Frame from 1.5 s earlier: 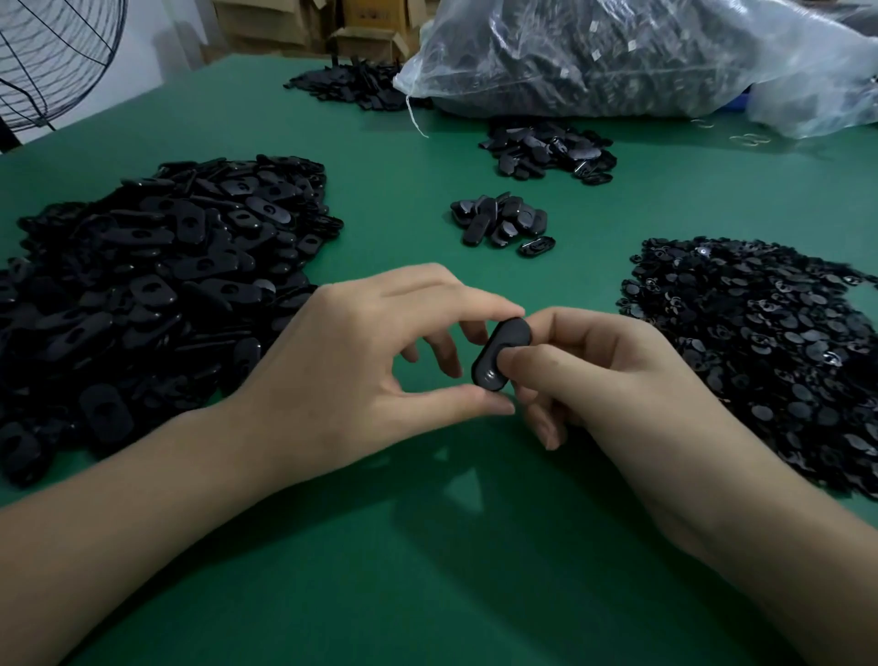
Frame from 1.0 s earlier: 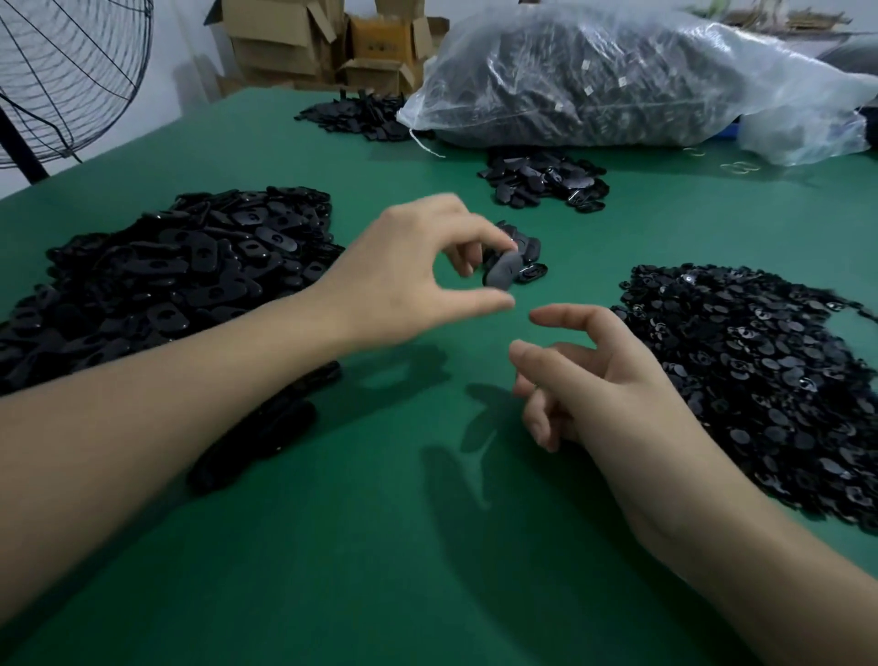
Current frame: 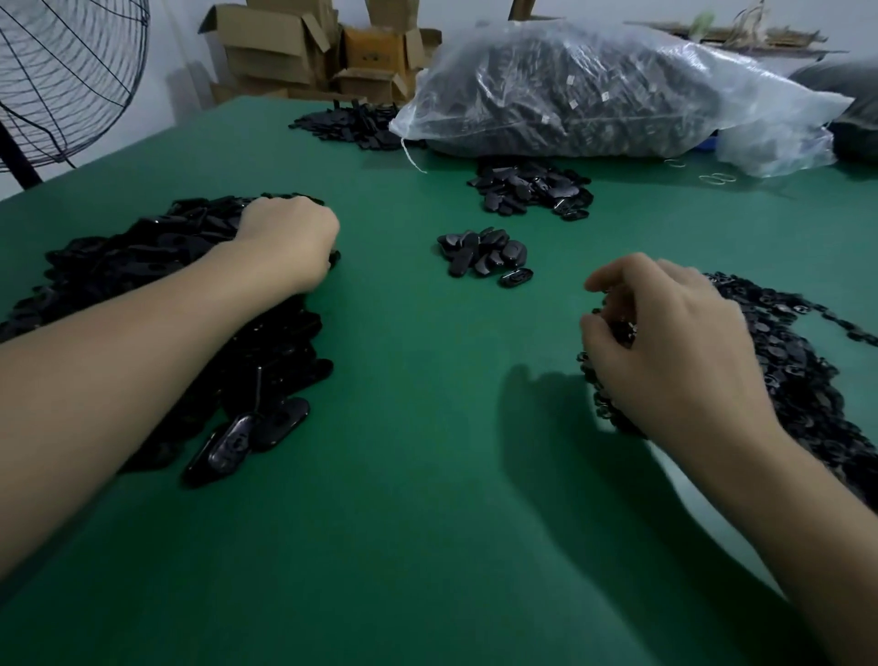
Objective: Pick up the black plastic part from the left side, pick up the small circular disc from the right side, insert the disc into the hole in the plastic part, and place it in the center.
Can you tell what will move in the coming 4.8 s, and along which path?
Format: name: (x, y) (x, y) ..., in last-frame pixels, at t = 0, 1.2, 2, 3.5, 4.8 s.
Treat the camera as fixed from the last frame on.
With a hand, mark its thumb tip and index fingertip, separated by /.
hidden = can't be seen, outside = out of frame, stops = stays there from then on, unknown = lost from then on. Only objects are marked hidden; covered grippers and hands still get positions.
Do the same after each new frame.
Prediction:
small black disc: hidden hidden (456, 388) (462, 366) (458, 367)
left hand: (308, 253)/(313, 252) (447, 425)/(464, 351) (439, 404)/(454, 350) (453, 407)/(459, 317) (447, 389)/(459, 349)
right hand: (589, 314)/(590, 286) (584, 354)/(580, 351) (466, 400)/(471, 397) (471, 365)/(462, 387) (462, 378)/(470, 393)

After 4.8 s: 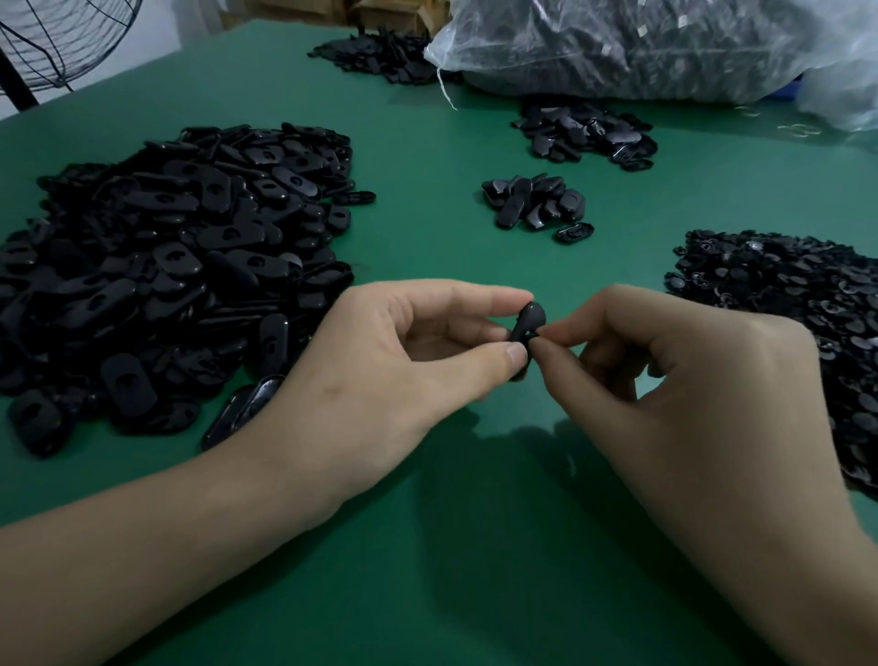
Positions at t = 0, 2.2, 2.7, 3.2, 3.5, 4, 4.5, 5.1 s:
black oval plastic part: (525, 332) (535, 310) (539, 331) (525, 313) (521, 319) (535, 231) (523, 205) (523, 205)
right hand: (540, 349)/(546, 366) (538, 349)/(553, 341) (557, 368)/(577, 352) (537, 329)/(552, 343) (540, 318)/(541, 354) (620, 267)/(622, 272) (661, 301)/(667, 283) (647, 313)/(650, 303)

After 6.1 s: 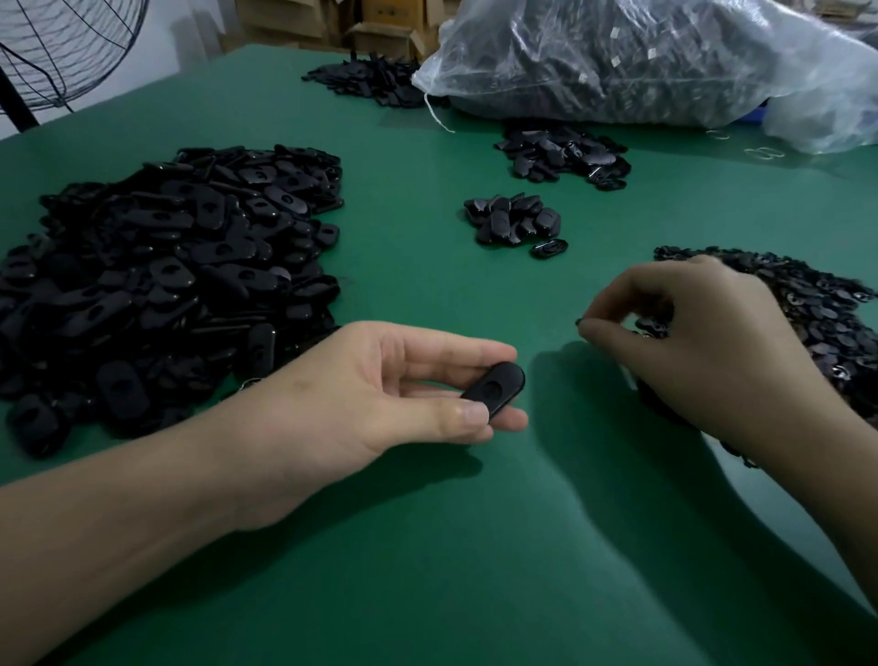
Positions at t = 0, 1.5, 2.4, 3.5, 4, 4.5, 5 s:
black oval plastic part: (492, 390) (476, 355) (462, 348) (471, 328) (470, 327) (464, 338) (470, 339)
small black disc: (580, 323) hidden (487, 348) (496, 328) (491, 336) hidden hidden
left hand: (481, 421)/(512, 364) (472, 357)/(475, 374) (486, 369)/(479, 368) (487, 383)/(483, 314) (481, 363)/(483, 323) (475, 360)/(474, 343) (475, 359)/(479, 332)
right hand: (584, 325)/(592, 330) (519, 301)/(509, 291) (487, 359)/(499, 368) (505, 332)/(502, 345) (489, 345)/(501, 358) (496, 362)/(503, 377) (481, 362)/(486, 355)

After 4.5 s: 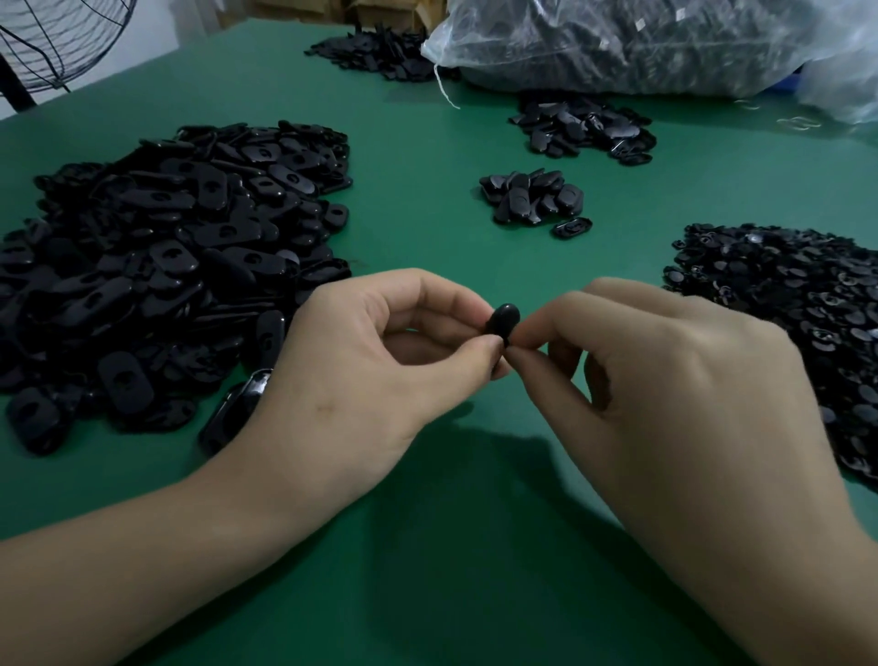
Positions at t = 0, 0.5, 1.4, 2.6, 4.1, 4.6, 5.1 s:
black oval plastic part: (501, 325) (506, 325) (514, 323) (570, 313) (573, 317) (564, 313) (571, 309)
left hand: (502, 349)/(501, 330) (501, 348)/(509, 318) (500, 346)/(517, 316) unknown
right hand: (525, 351)/(532, 367) (511, 351)/(514, 343) (522, 360)/(525, 333) (563, 348)/(592, 317) (580, 347)/(602, 321) (567, 352)/(605, 324) (598, 288)/(580, 317)

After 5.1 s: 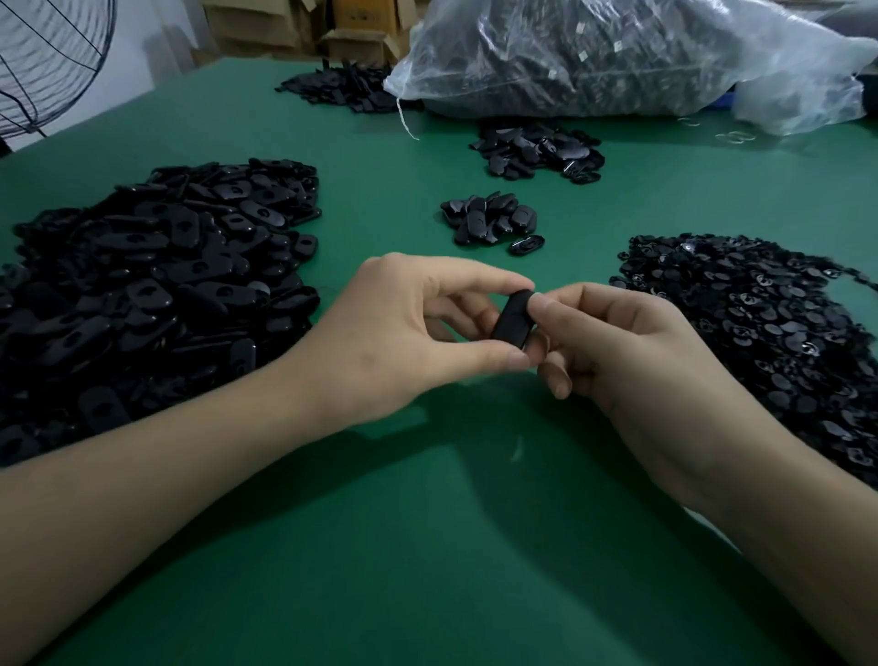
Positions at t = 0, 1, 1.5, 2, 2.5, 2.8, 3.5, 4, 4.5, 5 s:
black oval plastic part: (514, 321) (459, 254) (442, 233) stops
black oval plastic part: hidden hidden hidden hidden (377, 162) (468, 269) (498, 300) (502, 301) (506, 306) (505, 310)
small black disc: hidden hidden hidden hidden hidden (532, 311) (546, 297) (531, 303) (520, 313) hidden
left hand: (523, 361)/(529, 282) (396, 198)/(361, 183) (292, 215)/(299, 221) (322, 214)/(317, 208) (380, 155)/(371, 148) (466, 276)/(461, 262) (499, 336)/(496, 284) (505, 336)/(501, 283) (499, 340)/(510, 291) (497, 339)/(513, 298)
right hand: (536, 301)/(524, 329) (601, 302)/(614, 313) (607, 302)/(609, 307) (605, 311)/(613, 311) (579, 281)/(581, 285) (539, 318)/(532, 309) (560, 298)/(550, 297) (547, 310)/(537, 307) (532, 323)/(527, 319) (523, 321)/(525, 322)

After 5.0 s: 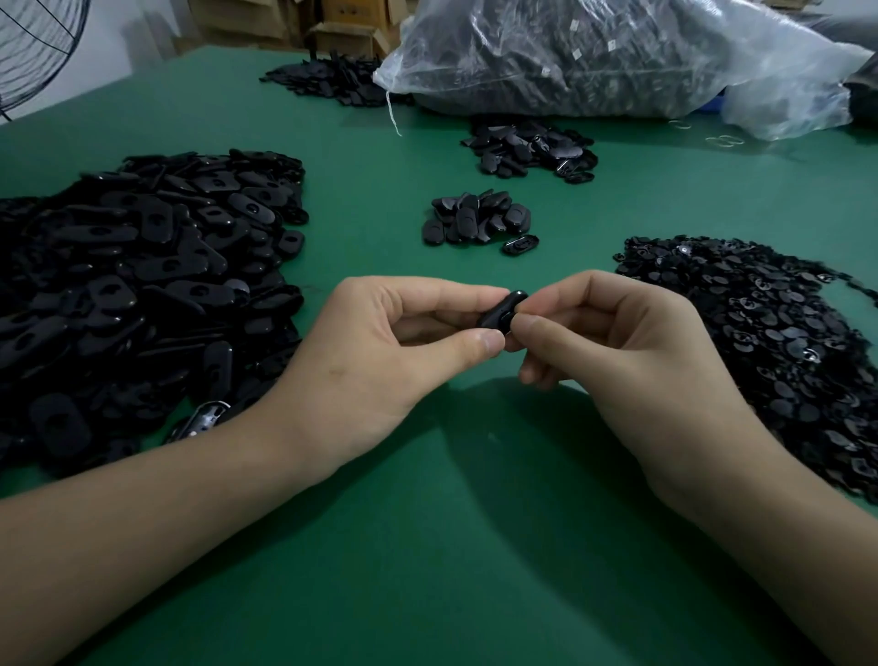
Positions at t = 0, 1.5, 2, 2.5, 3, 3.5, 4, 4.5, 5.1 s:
black oval plastic part: (502, 313) (491, 311) (493, 315) (499, 325) (500, 317) (517, 308) (465, 200) (479, 204) (479, 204)
left hand: (493, 344)/(510, 300) (486, 333)/(498, 309) (482, 306)/(502, 291) (483, 319)/(504, 312) (494, 339)/(497, 321) (515, 349)/(523, 277) (478, 203)/(460, 182) (300, 192)/(297, 178) (241, 187)/(289, 184)
right hand: (520, 325)/(523, 326) (502, 341)/(510, 319) (516, 345)/(538, 325) (503, 358)/(536, 331) (519, 320)/(524, 334) (542, 308)/(532, 316) (584, 317)/(588, 305) (584, 320)/(585, 323) (573, 312)/(577, 324)

